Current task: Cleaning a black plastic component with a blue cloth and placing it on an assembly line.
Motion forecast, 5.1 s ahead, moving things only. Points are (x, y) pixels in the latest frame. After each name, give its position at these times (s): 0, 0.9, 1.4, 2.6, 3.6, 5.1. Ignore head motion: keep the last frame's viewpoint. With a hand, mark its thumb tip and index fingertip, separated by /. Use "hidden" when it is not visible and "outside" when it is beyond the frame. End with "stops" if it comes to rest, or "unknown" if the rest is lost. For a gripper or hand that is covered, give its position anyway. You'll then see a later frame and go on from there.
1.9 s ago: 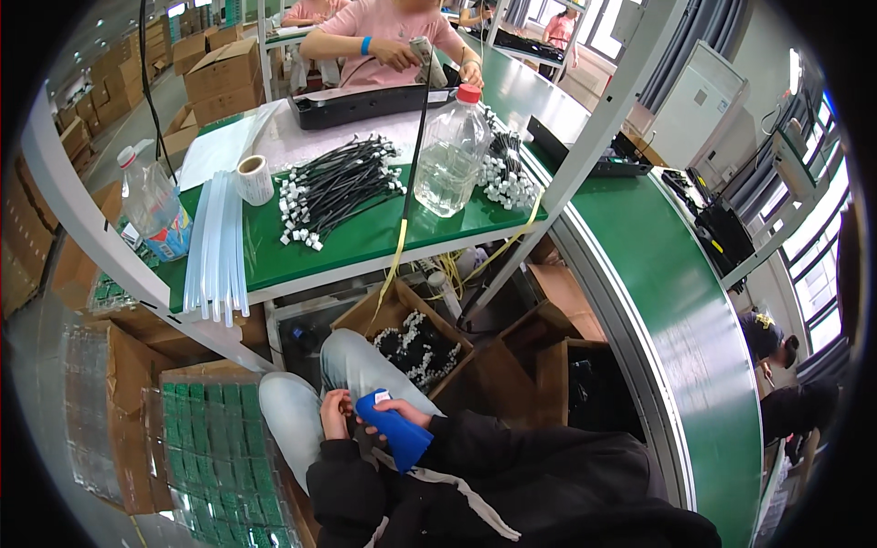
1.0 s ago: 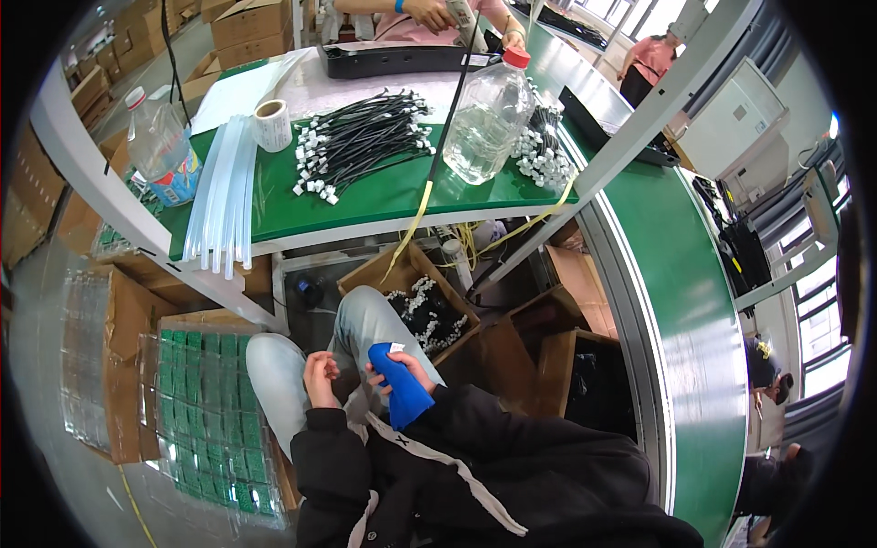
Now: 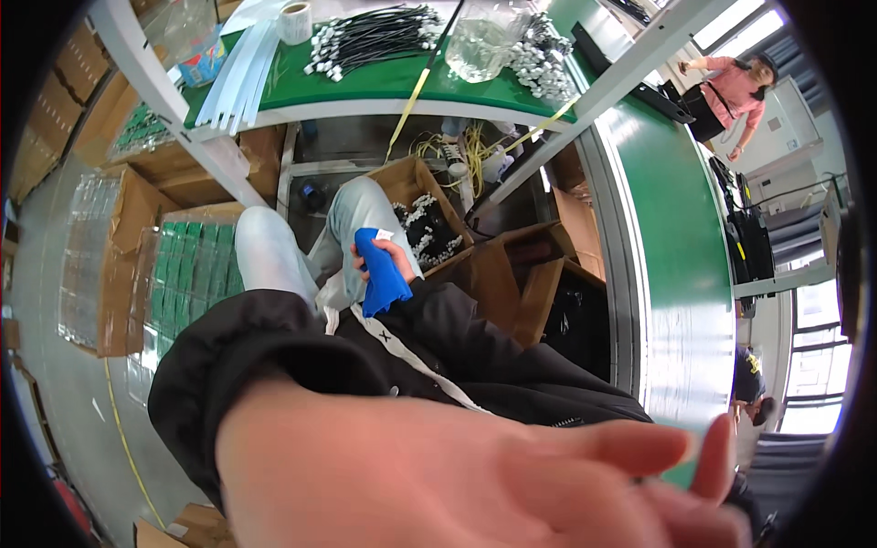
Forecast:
left hand: (579, 371)/(594, 391) (269, 290)/(268, 285) (284, 260)/(283, 260) (306, 253)/(314, 253) (328, 249)/(338, 251) unknown

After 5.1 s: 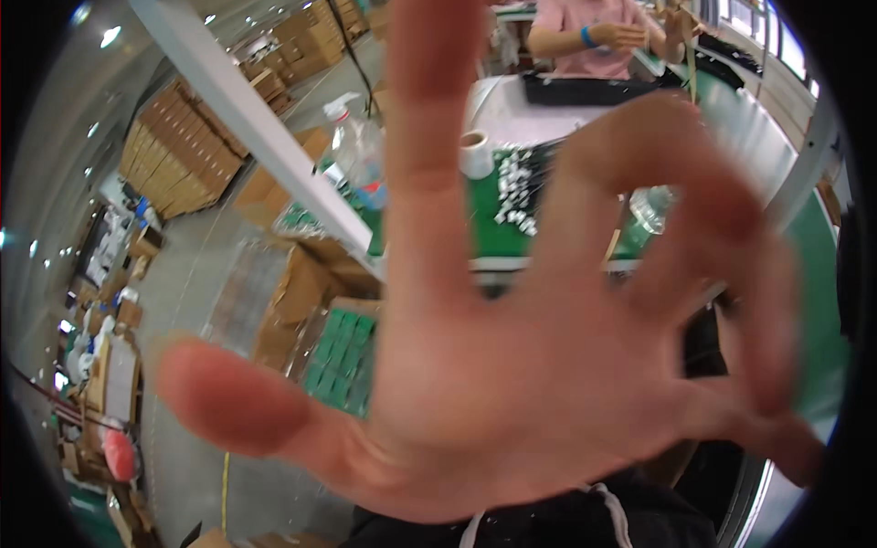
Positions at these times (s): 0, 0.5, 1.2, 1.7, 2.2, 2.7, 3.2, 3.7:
left hand: (239, 383)/(337, 174) (311, 392)/(428, 217) (351, 424)/(416, 312) (351, 432)/(415, 329) (349, 432)/(410, 337) (335, 419)/(391, 335) (328, 409)/(376, 337) (379, 405)/(433, 350)

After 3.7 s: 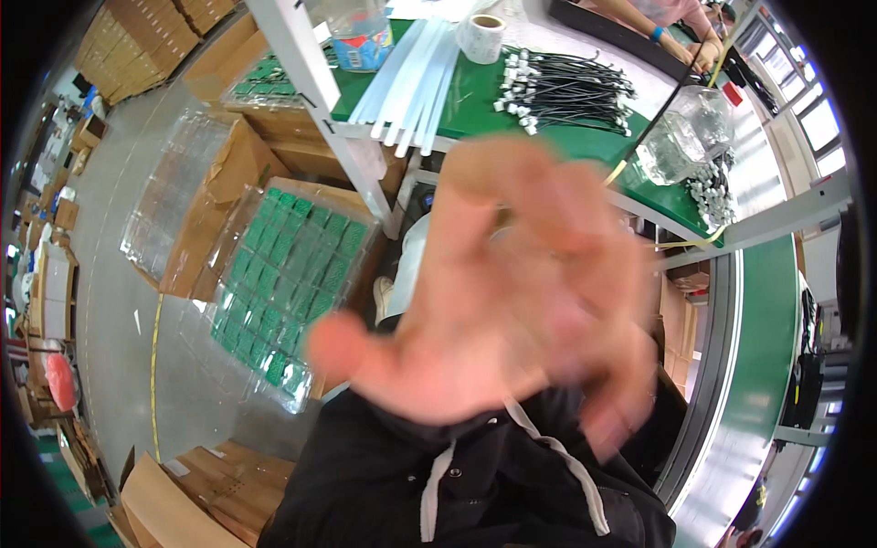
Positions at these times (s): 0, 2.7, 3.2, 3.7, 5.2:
left hand: (371, 292)/(495, 203) (444, 257)/(442, 250) (448, 260)/(444, 250) (451, 262)/(444, 250) (457, 263)/(449, 242)

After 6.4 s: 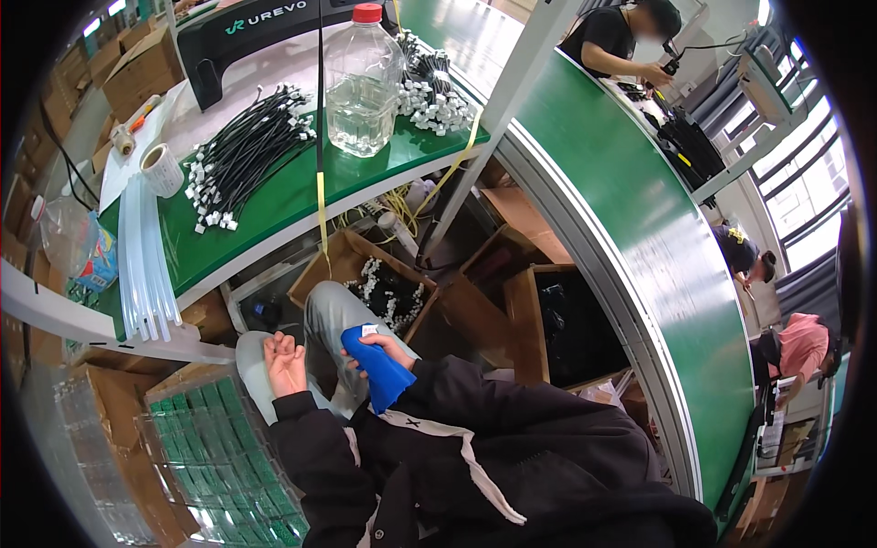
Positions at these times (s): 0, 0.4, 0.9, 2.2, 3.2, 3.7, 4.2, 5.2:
right hand: (362, 338)/(343, 348) (362, 338)/(343, 345) (363, 339)/(346, 348) (362, 357)/(345, 344) (360, 340)/(346, 335) stops

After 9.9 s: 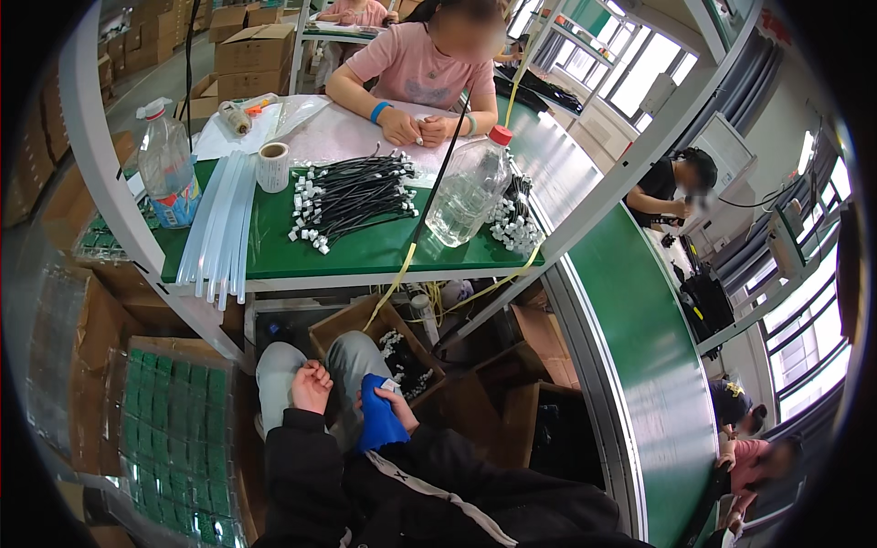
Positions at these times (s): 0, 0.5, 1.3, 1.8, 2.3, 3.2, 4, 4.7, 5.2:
blue cloth: (380, 416) (379, 417) (361, 414) (359, 409) (358, 408) (360, 410) (362, 411) (356, 408) (357, 406)
left hand: (311, 369)/(314, 368) (311, 369)/(313, 368) (293, 364)/(296, 362) (294, 359)/(295, 359) (292, 358)/(293, 358) (293, 357)/(294, 357) (294, 362)/(296, 360) (292, 360)/(294, 359) (287, 354)/(292, 353)
right hand: (376, 390)/(361, 392) (376, 390)/(360, 391) (362, 384)/(352, 385) (360, 383)/(349, 379) (358, 383)/(347, 379) (360, 385)/(344, 384) (362, 388)/(350, 385) (361, 383)/(347, 381) (358, 382)/(344, 381)

